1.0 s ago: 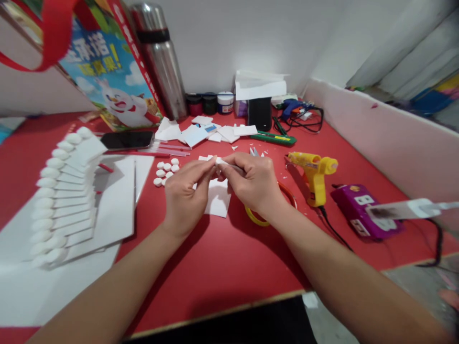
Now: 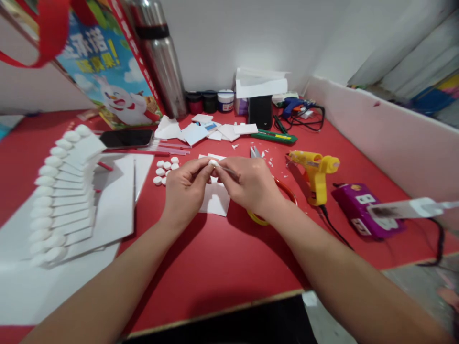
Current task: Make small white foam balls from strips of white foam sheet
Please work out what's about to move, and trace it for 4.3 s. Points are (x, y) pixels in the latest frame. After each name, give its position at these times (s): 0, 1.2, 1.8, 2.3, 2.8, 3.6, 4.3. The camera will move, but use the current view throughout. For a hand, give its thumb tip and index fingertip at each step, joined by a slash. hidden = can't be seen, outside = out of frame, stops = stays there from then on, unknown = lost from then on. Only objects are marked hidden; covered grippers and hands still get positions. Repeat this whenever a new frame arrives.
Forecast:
right hand: (215, 166)/(217, 178) (216, 166)/(222, 184) (217, 166)/(220, 180) (220, 168)/(228, 184) (220, 165)/(227, 184) (222, 161)/(226, 174) (220, 166)/(220, 177)

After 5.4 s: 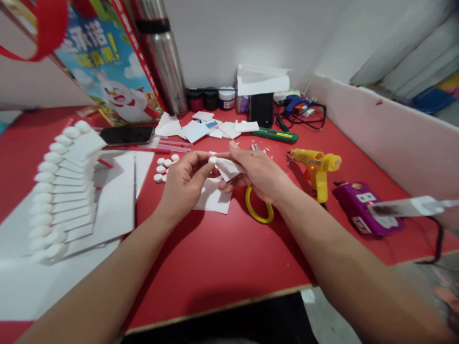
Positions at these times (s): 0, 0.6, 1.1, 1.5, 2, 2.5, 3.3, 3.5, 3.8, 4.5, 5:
left hand: (217, 163)/(216, 162) (217, 162)/(215, 161) (218, 162)/(218, 157) (218, 165)/(219, 156) (219, 162)/(218, 157) (218, 167)/(223, 153) (220, 165)/(222, 160) (216, 163)/(220, 157) (214, 163)/(218, 157) (220, 162)/(221, 154) (221, 166)/(223, 160)
right hand: (222, 145)/(218, 170) (217, 162)/(219, 172) (223, 162)/(223, 175) (223, 163)/(222, 172) (221, 163)/(226, 173) (223, 163)/(222, 173) (224, 165)/(223, 174) (225, 151)/(219, 170) (219, 154)/(221, 172) (224, 162)/(225, 177) (227, 163)/(225, 172)

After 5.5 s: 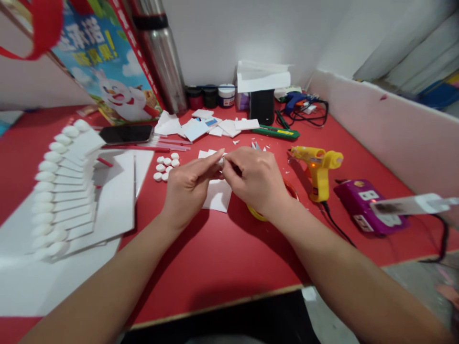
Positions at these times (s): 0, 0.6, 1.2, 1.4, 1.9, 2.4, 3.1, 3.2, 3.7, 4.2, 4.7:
small white foam ball with foam strip wrap: (222, 161) (215, 163) (212, 157) (211, 158) (217, 161) (217, 162) (216, 162) (216, 164) (217, 166) (217, 170) (218, 173)
left hand: (217, 170)/(227, 153) (216, 167)/(221, 156) (214, 164)/(217, 155) (213, 165)/(216, 154) (214, 162)/(211, 155) (216, 166)/(219, 158) (218, 165)/(216, 154) (217, 166)/(218, 154) (219, 168)/(219, 164) (221, 169)/(218, 162) (220, 173)/(220, 166)
right hand: (226, 161)/(229, 174) (222, 168)/(219, 174) (221, 163)/(214, 159) (219, 164)/(213, 160) (223, 146)/(216, 158) (217, 161)/(215, 162) (226, 164)/(223, 170) (225, 165)/(223, 172) (223, 168)/(219, 175) (222, 170)/(220, 178) (225, 170)/(225, 178)

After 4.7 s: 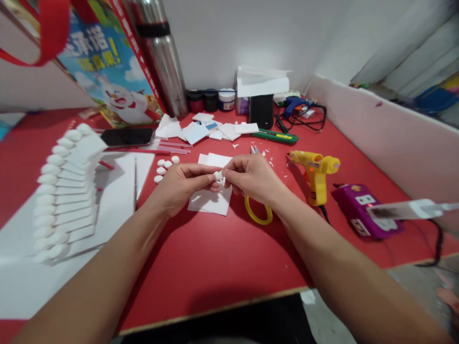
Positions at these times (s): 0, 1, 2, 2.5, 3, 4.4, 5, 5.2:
small white foam ball with foam strip wrap: (219, 177) (209, 166) (212, 167) (212, 165) (211, 165) (208, 163) (213, 165) (212, 165)
yellow hot glue gun: (315, 167) (315, 167) (315, 167) (315, 167) (315, 167) (264, 168) (258, 174) (258, 174)
left hand: (221, 177)/(221, 170) (213, 167)/(209, 163) (215, 169)/(211, 164) (216, 168)/(213, 165) (211, 169)/(211, 165) (211, 162)/(210, 161) (215, 166)/(213, 162) (216, 167)/(214, 162)
right hand: (225, 174)/(225, 182) (221, 176)/(217, 174) (218, 179)/(218, 179) (224, 166)/(227, 170) (320, 198)/(336, 219) (246, 178)/(243, 185) (242, 183)/(248, 198) (241, 183)/(248, 198)

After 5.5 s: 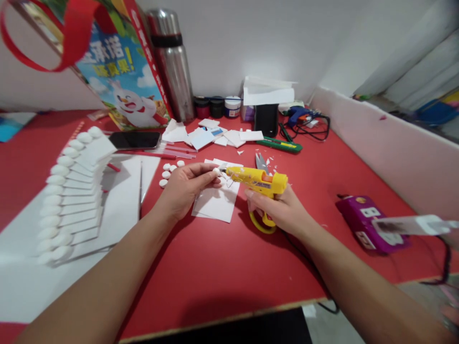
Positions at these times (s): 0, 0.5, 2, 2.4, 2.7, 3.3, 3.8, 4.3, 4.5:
yellow hot glue gun: (262, 183) (266, 180) (270, 181) (275, 179) (270, 183) (289, 171) (327, 180) (320, 183) (317, 182)
right hand: (245, 192)/(252, 205) (249, 188)/(257, 207) (250, 189)/(258, 206) (254, 188)/(258, 206) (250, 192)/(255, 209) (270, 174)/(267, 184) (305, 183)/(321, 199) (297, 188)/(323, 204) (316, 206)/(330, 202)

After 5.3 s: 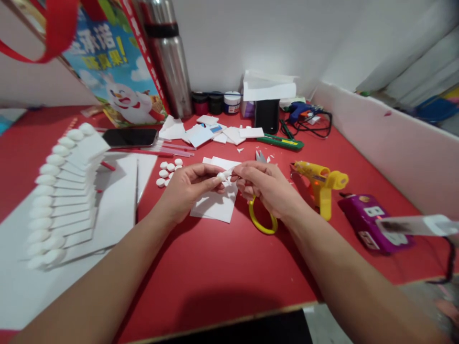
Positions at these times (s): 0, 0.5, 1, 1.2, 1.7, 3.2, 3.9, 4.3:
right hand: (235, 170)/(234, 179) (234, 176)/(230, 175) (234, 182)/(227, 176) (234, 182)/(226, 176) (233, 183)/(225, 177) (232, 180)/(228, 179) stops

